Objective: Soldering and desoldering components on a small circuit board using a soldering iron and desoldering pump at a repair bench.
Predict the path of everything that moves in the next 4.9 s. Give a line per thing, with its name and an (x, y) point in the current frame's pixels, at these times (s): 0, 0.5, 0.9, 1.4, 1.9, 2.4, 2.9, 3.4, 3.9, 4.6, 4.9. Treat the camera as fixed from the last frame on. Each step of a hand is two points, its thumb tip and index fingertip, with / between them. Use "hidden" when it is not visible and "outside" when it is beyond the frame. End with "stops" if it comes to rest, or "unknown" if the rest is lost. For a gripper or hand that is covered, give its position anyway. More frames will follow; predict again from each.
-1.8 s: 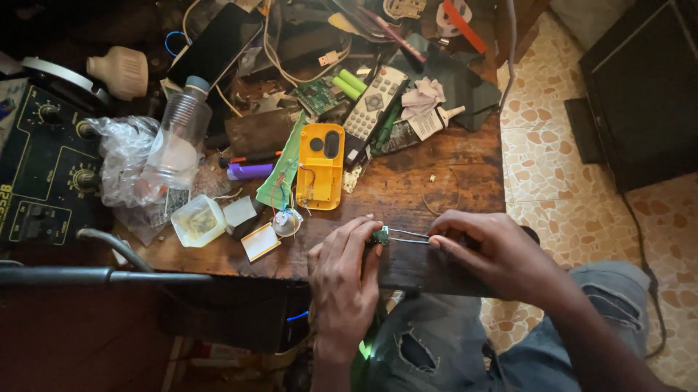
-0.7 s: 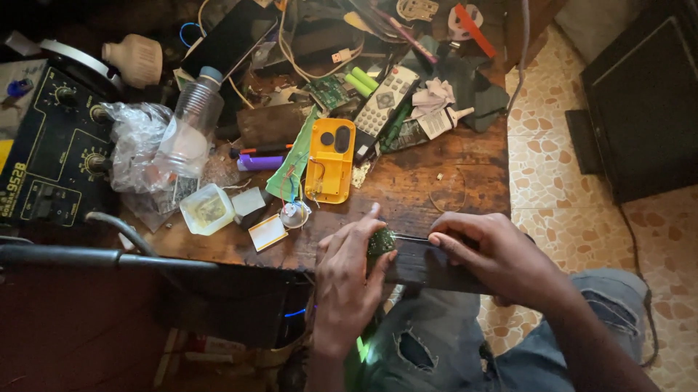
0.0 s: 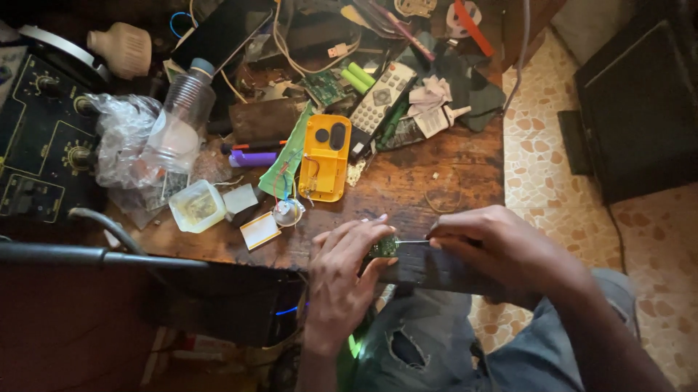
metal tweezers: (432, 242) (428, 241) (428, 242) (426, 243) (426, 240) (424, 246) (432, 268) (439, 274) (442, 271) (448, 262) (451, 263)
left hand: (393, 256)/(394, 232) (395, 258)/(391, 229) (396, 256)/(391, 227) (396, 257)/(389, 229) (394, 255)/(388, 226) (397, 253)/(382, 226) (391, 249)/(379, 244) (394, 251)/(391, 247) (397, 255)/(388, 227) (399, 260)/(391, 236) (399, 259)/(393, 235)
right hand: (435, 245)/(444, 252) (436, 249)/(415, 242) (436, 250)/(417, 244) (435, 258)/(417, 246) (435, 251)/(416, 241) (428, 259)/(428, 245) (434, 284)/(442, 275) (447, 295)/(444, 277) (446, 287)/(441, 273) (452, 278)/(442, 265) (452, 278)/(440, 263)

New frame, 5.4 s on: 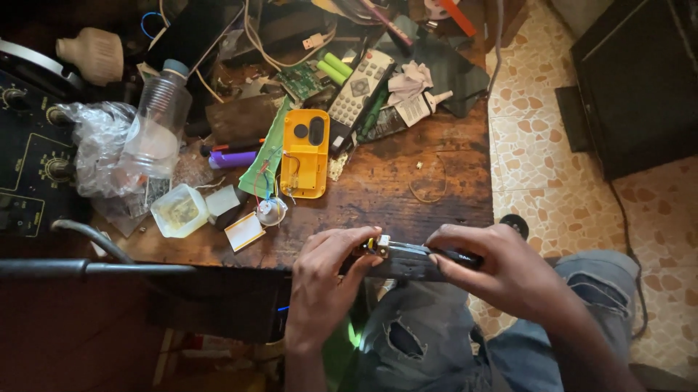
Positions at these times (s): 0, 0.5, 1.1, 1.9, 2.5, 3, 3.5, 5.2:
small green circuit board: (373, 246) (375, 236) (372, 223) (373, 236) (371, 233) (374, 239) (371, 240) (369, 243)
metal tweezers: (435, 253) (436, 247) (426, 224) (429, 236) (431, 232) (434, 234) (433, 234) (413, 220)
left hand: (382, 256)/(378, 231) (376, 249)/(366, 236) (381, 236)/(366, 217) (390, 244)/(373, 222) (387, 249)/(377, 213) (391, 255)/(379, 222) (389, 256)/(380, 225) (387, 256)/(369, 225)
right hand: (430, 263)/(426, 259) (431, 257)/(427, 255) (433, 238)/(412, 228) (425, 244)/(407, 244) (425, 242)/(406, 238) (424, 242)/(409, 240) (421, 253)/(402, 236) (612, 107)/(615, 127)

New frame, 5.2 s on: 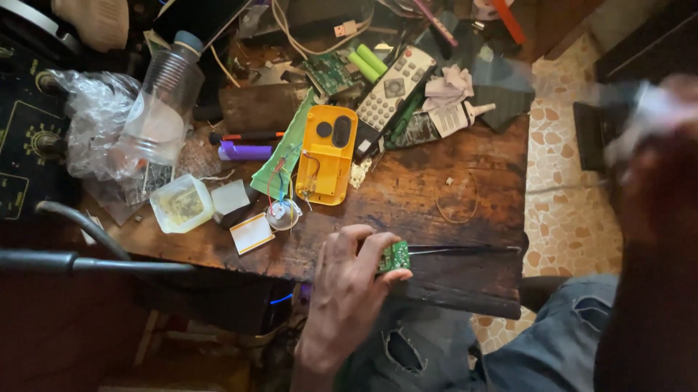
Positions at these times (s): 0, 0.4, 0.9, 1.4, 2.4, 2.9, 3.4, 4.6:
soldering iron with pale handle: (616, 96) (546, 270) (511, 290) (503, 298) (512, 293) (522, 261) (550, 252) (519, 275)
left hand: (413, 274)/(395, 237) (404, 272)/(391, 232) (403, 273)/(390, 233) (405, 273)/(390, 236) (403, 264)/(393, 233) (399, 260)/(397, 233) (403, 264)/(392, 227) (408, 264)/(387, 235)
right hand: (673, 133)/(669, 156) (565, 293)/(558, 261) (518, 305)/(521, 286) (510, 310)/(517, 294) (533, 302)/(522, 291) (537, 262)/(532, 265) (568, 247)/(563, 249) (537, 279)/(532, 273)

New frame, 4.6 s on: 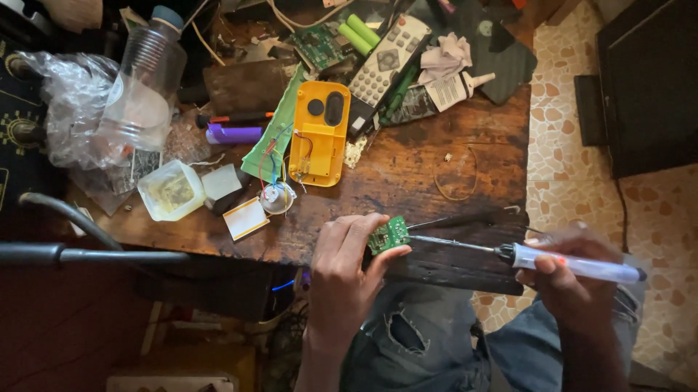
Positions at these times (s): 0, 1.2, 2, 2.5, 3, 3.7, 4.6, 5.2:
small green circuit board: (388, 235) (390, 239) (398, 254) (398, 253) (403, 257) (403, 255) (405, 260) (405, 263)
metal tweezers: (459, 217) (459, 217) (476, 256) (477, 264) (481, 263) (461, 251) stops
soldering iron with pale handle: (521, 256) (555, 200) (521, 201) (527, 231) (527, 222) (528, 175) (511, 172) (515, 175)
left hand: (408, 248)/(385, 218) (410, 251)/(388, 223) (395, 263)/(400, 242) (394, 264)/(402, 240) (400, 265)/(405, 244) (399, 265)/(406, 246) (401, 270)/(408, 251) (401, 271)/(408, 253)
right hand: (539, 259)/(534, 253) (512, 255)/(555, 225) (539, 256)/(544, 237) (537, 286)/(544, 265) (535, 264)/(545, 256) (585, 212)/(557, 205) (570, 197)/(540, 194) (573, 200)/(542, 194)

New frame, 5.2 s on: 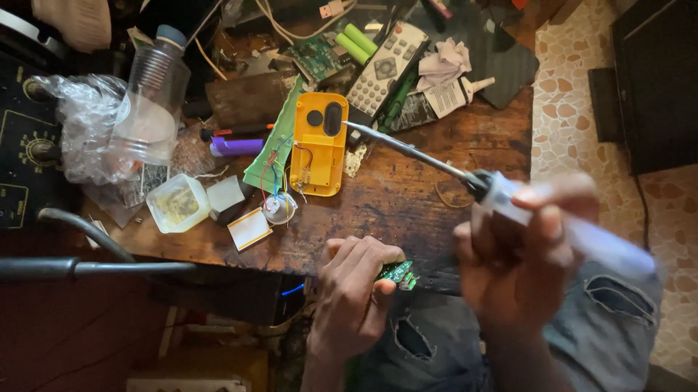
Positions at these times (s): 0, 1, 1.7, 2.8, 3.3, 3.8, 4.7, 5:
small green circuit board: (397, 274) (401, 280) (398, 285) (393, 286) (392, 285) (394, 285) (392, 298) (394, 303)
metal tweezers: (444, 269) hidden hidden (455, 295) (453, 296) (453, 288) (574, 281) (598, 303)
soldering iron with pale handle: (495, 192) (501, 203) (510, 258) (564, 297) (562, 310) (544, 275) outside outside
left hand: (390, 285)/(402, 263) (396, 292)/(405, 266) (389, 294)/(403, 271) (375, 297)/(403, 277) (376, 295)/(401, 275) (382, 296)/(402, 272) (369, 312)/(409, 283) (378, 324)/(412, 282)
right hand: (550, 219)/(525, 210) (553, 235)/(531, 229) (541, 288)/(540, 288) (583, 316)/(562, 331) (595, 333)/(561, 344) (582, 309)/(591, 320) outside (683, 306)/outside

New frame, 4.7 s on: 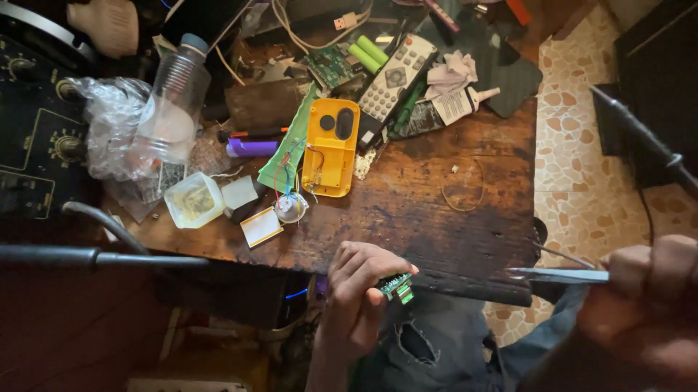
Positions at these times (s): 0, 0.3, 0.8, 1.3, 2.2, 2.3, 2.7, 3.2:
small green circuit board: (396, 286) (397, 291) (400, 274) (414, 258) (408, 253) (407, 253) (395, 261) (442, 272)
metal tweezers: (569, 275) (590, 294) hidden hidden hidden hidden (420, 203) (475, 209)
soldering iron with pale handle: (685, 174) outside outside outside hidden hidden hidden outside
left hand: (375, 296)/(412, 275) (383, 308)/(415, 274) (388, 286)/(414, 257) (419, 268)/(415, 236) (416, 264)/(409, 222) (412, 266)/(409, 223) (407, 275)/(395, 235) (447, 305)/(447, 262)
right hand: (689, 299)/(692, 322) (672, 300)/(693, 344) outside outside (482, 17)/outside (452, 95)/(463, 41) (423, 216)/(400, 180) (443, 276)/(442, 250)

